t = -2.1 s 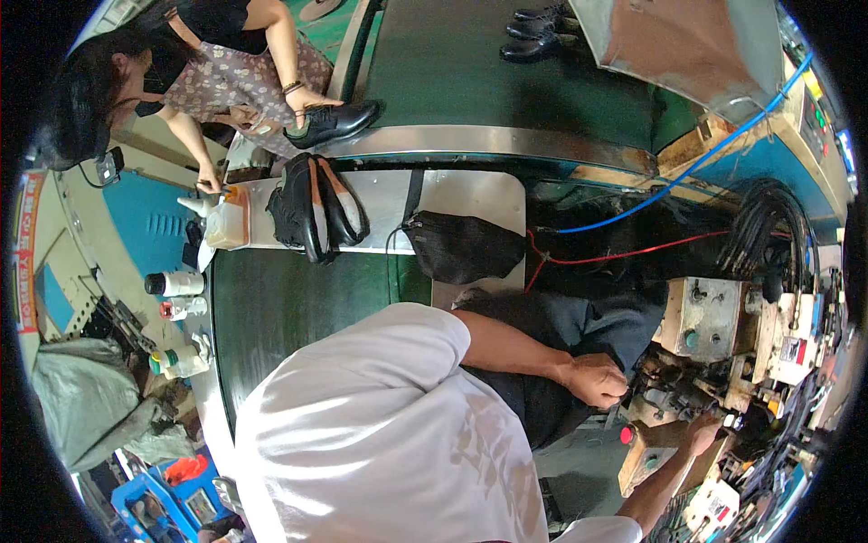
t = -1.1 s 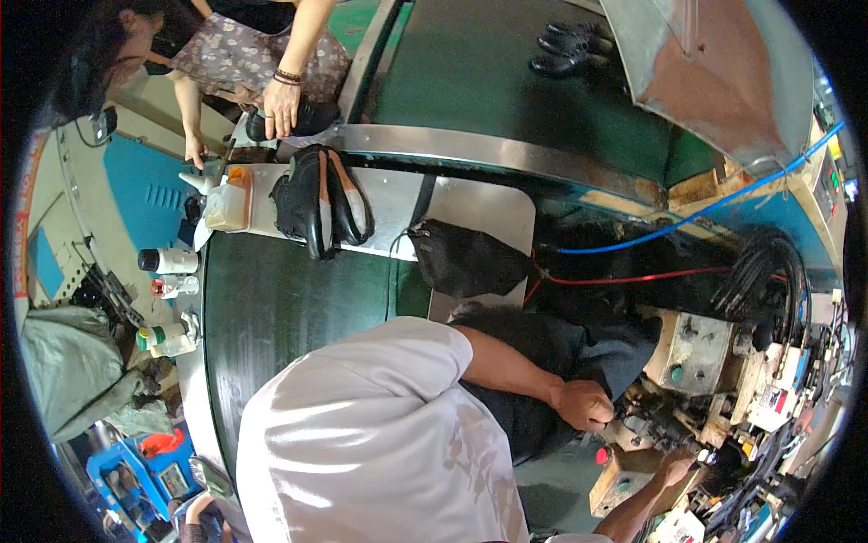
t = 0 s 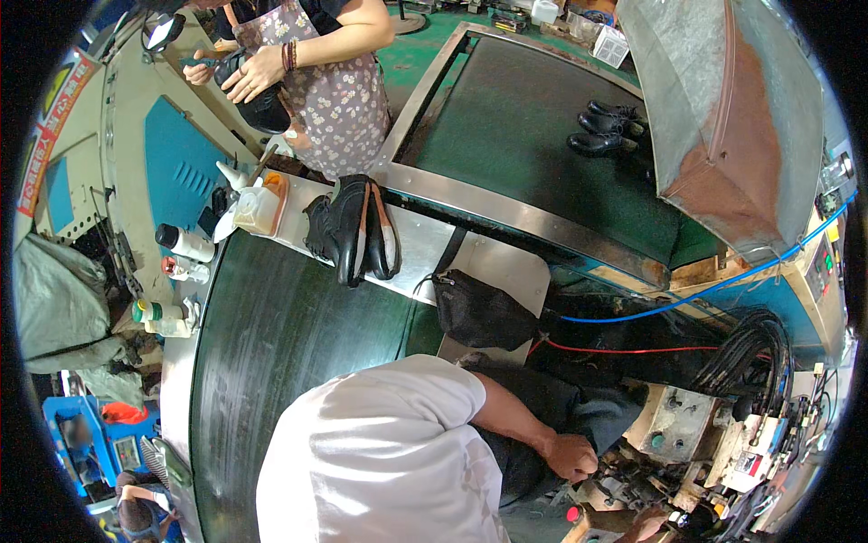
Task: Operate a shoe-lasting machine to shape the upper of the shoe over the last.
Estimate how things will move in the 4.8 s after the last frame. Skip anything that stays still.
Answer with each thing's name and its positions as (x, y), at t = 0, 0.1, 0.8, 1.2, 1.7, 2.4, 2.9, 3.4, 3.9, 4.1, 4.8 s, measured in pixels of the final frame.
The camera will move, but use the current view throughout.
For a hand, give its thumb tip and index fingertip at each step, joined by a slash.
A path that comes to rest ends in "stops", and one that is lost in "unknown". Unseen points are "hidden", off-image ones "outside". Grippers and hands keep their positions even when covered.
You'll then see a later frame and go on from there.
right hand: (664, 500)/(674, 505) (665, 501)/(674, 506) (658, 497)/(667, 498) (653, 501)/(659, 507) stops

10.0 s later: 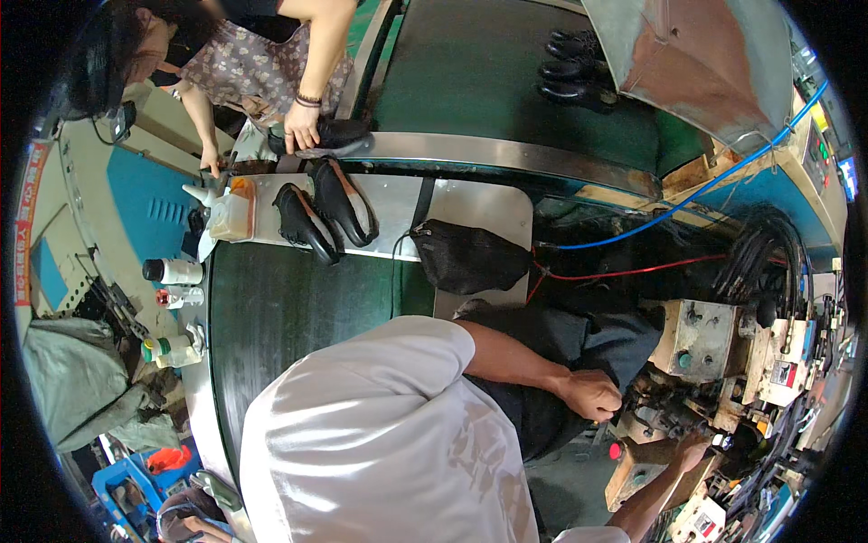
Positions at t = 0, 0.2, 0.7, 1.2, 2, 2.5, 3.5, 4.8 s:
right hand: (700, 431)/(712, 435) (699, 434)/(711, 438) (690, 405)/(689, 409) (699, 426)/(699, 432) (699, 424)/(703, 431) (700, 427)/(707, 432) stops

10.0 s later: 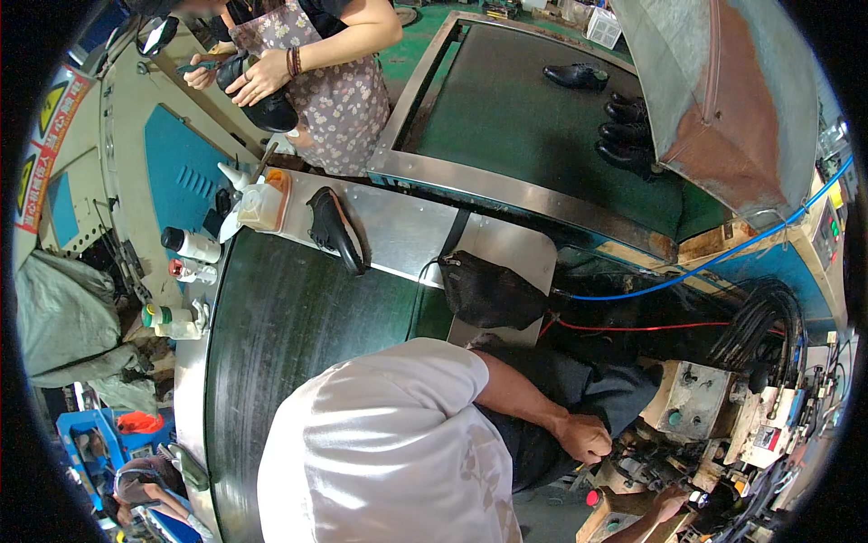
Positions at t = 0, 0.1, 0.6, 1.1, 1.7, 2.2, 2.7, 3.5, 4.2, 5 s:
left hand: (596, 462)/(592, 453) (594, 461)/(591, 452) (595, 457)/(591, 448) (596, 462)/(592, 452) (596, 462)/(593, 452) (593, 457)/(590, 447) (593, 460)/(589, 448) outside outside outside
right hand: (672, 483)/(684, 483) (672, 480)/(681, 483) (678, 478)/(683, 484) (677, 486)/(682, 491) (682, 492)/(694, 494) (673, 477)/(682, 485) (674, 485)/(682, 491) (680, 500)/(690, 504) (673, 480)/(680, 484) (669, 484)/(671, 490)

